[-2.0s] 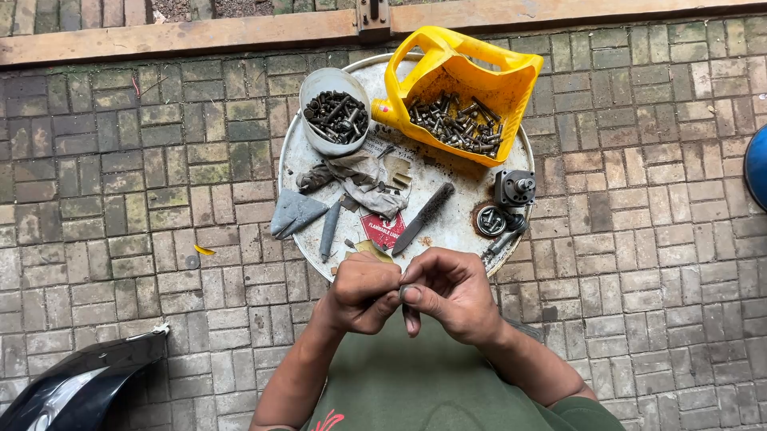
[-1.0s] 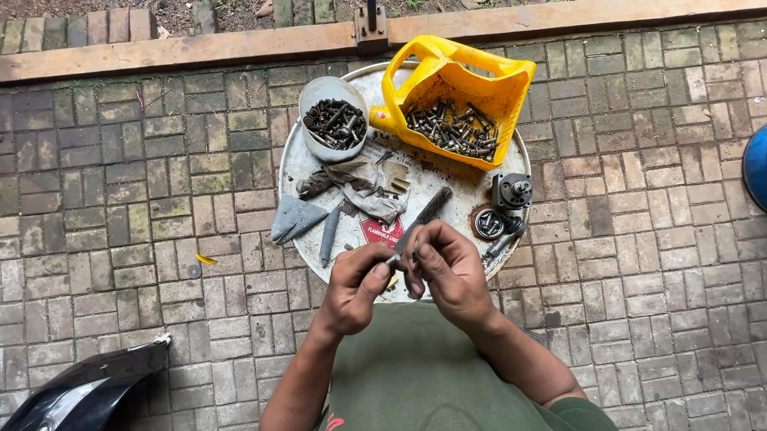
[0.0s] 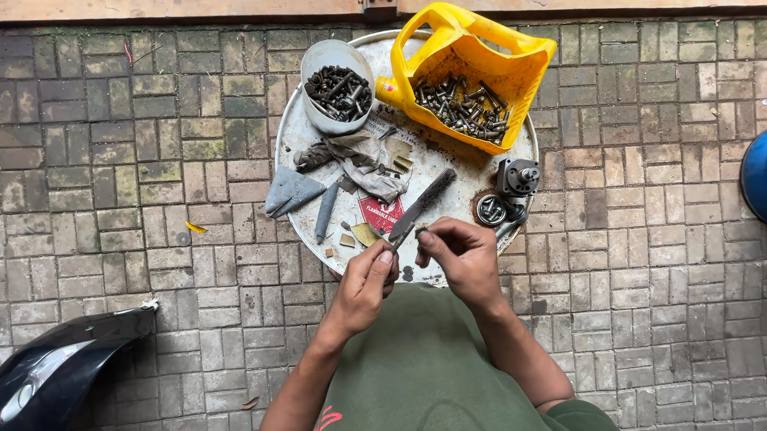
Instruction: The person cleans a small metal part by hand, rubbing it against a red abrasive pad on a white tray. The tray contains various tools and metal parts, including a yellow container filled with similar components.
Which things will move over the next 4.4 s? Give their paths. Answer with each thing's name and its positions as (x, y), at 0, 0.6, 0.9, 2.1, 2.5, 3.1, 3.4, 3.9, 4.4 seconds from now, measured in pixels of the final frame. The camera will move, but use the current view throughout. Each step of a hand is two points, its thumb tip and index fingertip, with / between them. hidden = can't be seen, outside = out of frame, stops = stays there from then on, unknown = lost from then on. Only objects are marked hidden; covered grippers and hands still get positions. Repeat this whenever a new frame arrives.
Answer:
small metal shaft with toothed end: (401, 237) (399, 251) (384, 246) (404, 251) stops
small folded sandpaper piece: (421, 231) (414, 240) (409, 246) hidden hidden hidden hidden hidden hidden
left hand: (386, 251)/(398, 274) (393, 256)/(396, 273) (382, 251)/(386, 242) (402, 253)/(404, 248) (403, 258)/(402, 257) stops
right hand: (418, 234)/(417, 242) (410, 242)/(408, 232) (413, 244)/(410, 242) (410, 249)/(412, 244) (405, 250)/(408, 246) (398, 250)/(401, 248) (401, 249)/(404, 248) (409, 248)/(410, 246) (407, 249)/(405, 244)

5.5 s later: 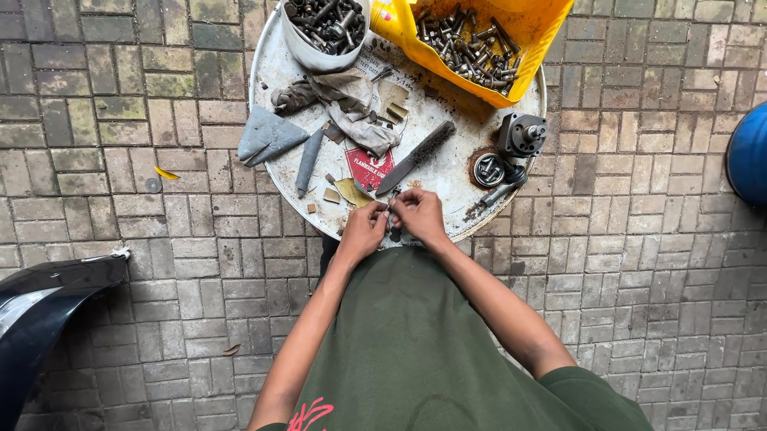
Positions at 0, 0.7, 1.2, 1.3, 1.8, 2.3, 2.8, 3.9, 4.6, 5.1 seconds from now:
small metal shaft with toothed end: (391, 205) (392, 203) (393, 203) (392, 203) (393, 203) (393, 204) (401, 211) (404, 217) (410, 195) (410, 184)
small folded sandpaper piece: hidden hidden hidden hidden hidden hidden (397, 219) (403, 219) (415, 190) (411, 184)
left hand: (387, 213)/(392, 210) (386, 214)/(393, 211) (388, 214)/(393, 211) (389, 214)/(393, 211) (388, 214)/(393, 211) (388, 219)/(394, 214) (395, 235)/(402, 234) (398, 239)/(406, 235) (402, 217)/(410, 213) (398, 206)/(411, 206)
right hand: (391, 201)/(393, 202) (397, 199)/(397, 201) (395, 204)/(396, 206) (397, 199)/(398, 201) (398, 195)/(400, 198) (400, 208)/(402, 205) (400, 221)/(401, 222) (409, 213)/(416, 225) (415, 191)/(425, 205) (412, 182)/(423, 196)

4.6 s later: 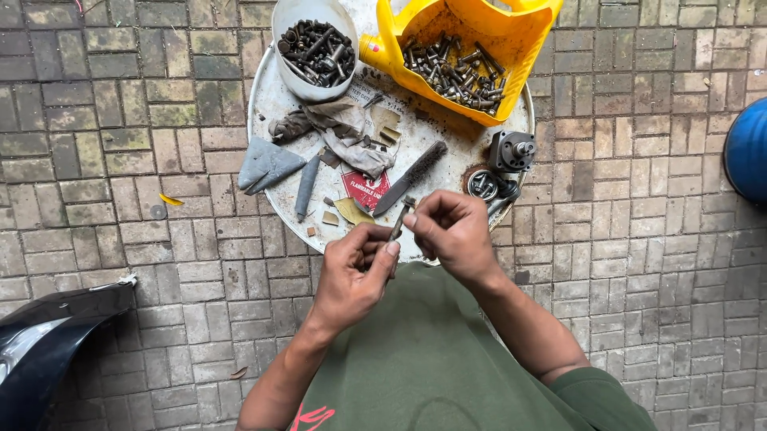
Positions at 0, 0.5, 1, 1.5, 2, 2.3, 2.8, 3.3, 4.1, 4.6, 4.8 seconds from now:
small metal shaft with toothed end: (400, 220) (399, 211) (403, 213) (403, 214) (400, 210) (397, 210) (398, 202) (394, 169) (401, 177) stops
small folded sandpaper piece: (405, 215) (400, 210) (396, 228) (394, 230) (397, 223) (403, 202) (402, 191) (393, 169) (392, 189) (396, 184) (389, 194)
left hand: (393, 242)/(401, 237) (388, 233)/(401, 232) (386, 240)/(406, 239) (384, 237)/(404, 235) (384, 235)/(398, 225) (383, 232)/(395, 223) (390, 223)/(400, 215) (384, 194)/(394, 186) (379, 201)/(400, 201) stops
right hand: (405, 216)/(416, 229) (401, 208)/(413, 221) (398, 222)/(411, 234) (394, 233)/(407, 240) (394, 221)/(411, 232) (402, 198)/(418, 213) (401, 189)/(416, 202) (394, 166)/(404, 182) (393, 187)/(406, 197) (397, 178)/(411, 192) (389, 190)/(404, 202)

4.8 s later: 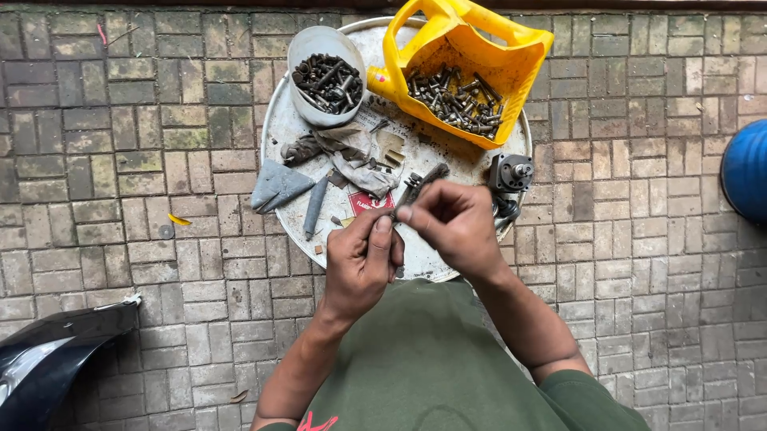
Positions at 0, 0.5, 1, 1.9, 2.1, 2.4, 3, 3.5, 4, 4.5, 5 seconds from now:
small metal shaft with toothed end: (404, 198) (401, 199) (407, 205) (411, 211) (412, 211) (414, 207) (413, 206) (378, 217) (382, 223) (389, 222) (398, 216)
small folded sandpaper piece: (397, 212) (400, 205) (406, 206) (406, 221) (407, 221) (417, 206) (414, 205) (404, 234) (399, 240) (403, 242) (400, 230)
left hand: (383, 220)/(407, 219) (382, 222)/(407, 225) (387, 220)/(415, 237) (390, 228)/(414, 245) (392, 228)/(417, 244) (399, 227)/(421, 239) (399, 229)/(418, 233) (367, 230)/(391, 236) (385, 237)/(393, 243) (383, 238)/(397, 244) (382, 234)/(403, 240)
right hand: (397, 208)/(411, 219) (399, 200)/(414, 214) (406, 203)/(422, 215) (411, 213)/(427, 225) (405, 221)/(422, 231) (418, 203)/(435, 217) (417, 201)/(431, 215) (406, 239)/(409, 240) (398, 245)/(405, 246) (402, 244)/(405, 241) (401, 229)/(405, 226)

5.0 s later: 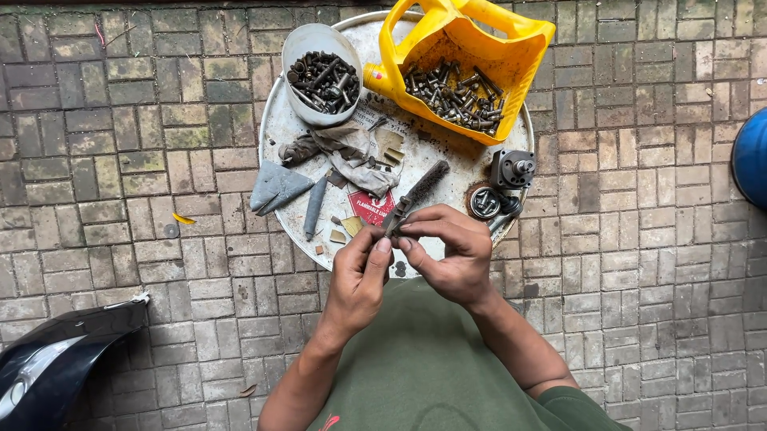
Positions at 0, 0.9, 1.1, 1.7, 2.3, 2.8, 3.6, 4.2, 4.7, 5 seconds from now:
small metal shaft with toothed end: (395, 220) (402, 227) (400, 227) (418, 241) (406, 229) (410, 237) (421, 247) (381, 226) (389, 231) (395, 235)
small folded sandpaper piece: (397, 236) (399, 231) (396, 237) (405, 248) (397, 236) (402, 244) (415, 260) (394, 239) (404, 249) (402, 242)
left hand: (380, 239)/(401, 244) (392, 247)/(409, 262) (393, 247)/(411, 258) (400, 261)/(406, 276) (394, 248)/(408, 267) (397, 250)/(405, 266) (409, 272)/(414, 295) (388, 246)/(399, 253) (388, 249)/(397, 256) (391, 245)/(395, 245)
right hand: (399, 235)/(402, 232) (403, 234)/(407, 215) (396, 240)/(398, 231) (410, 248)/(408, 245) (402, 234)/(400, 235) (410, 238)/(396, 235) (419, 265)/(405, 255) (404, 238)/(403, 245) (411, 247)/(419, 264) (411, 244)/(417, 255)

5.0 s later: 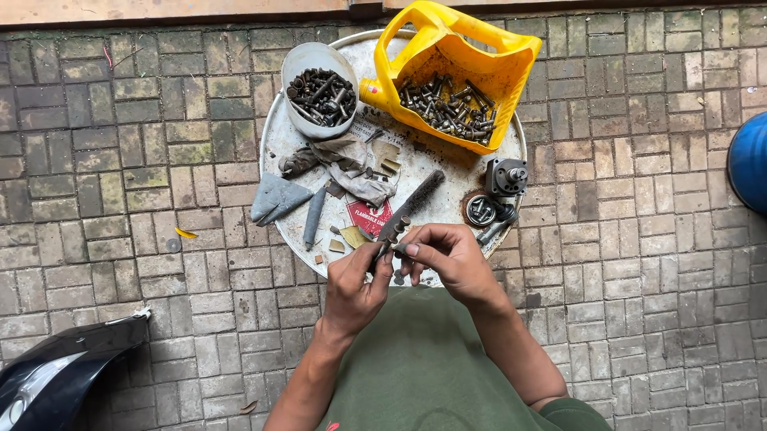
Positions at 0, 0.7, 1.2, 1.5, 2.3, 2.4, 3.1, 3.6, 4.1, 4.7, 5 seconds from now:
small metal shaft with toothed end: (389, 241) (393, 244) (398, 251) (393, 255) (379, 249) (379, 247) (379, 238) (379, 236) (375, 241) (373, 244) (380, 238)
small folded sandpaper piece: (397, 247) (393, 256) (390, 253) (389, 258) (379, 247) (374, 243) (378, 238) (378, 240) (371, 236) (361, 230) (378, 240)
left hand: (386, 250)/(390, 251) (393, 262)/(400, 279) (389, 256)/(390, 246) (383, 261)/(387, 263) (366, 244)/(371, 252) (366, 245)/(371, 249) (369, 241)/(372, 244) (370, 243)/(374, 246) (364, 239)/(367, 242) (357, 234)/(361, 235) (367, 238)/(371, 238)
right hand: (406, 248)/(411, 260) (396, 258)/(397, 254) (394, 260)/(416, 243) (392, 269)/(403, 250) (382, 264)/(380, 268) (382, 268)/(383, 265) (386, 257)/(386, 257) (387, 252)/(386, 258) (385, 251)/(381, 272) (380, 264)/(385, 269) (385, 256)/(384, 267)

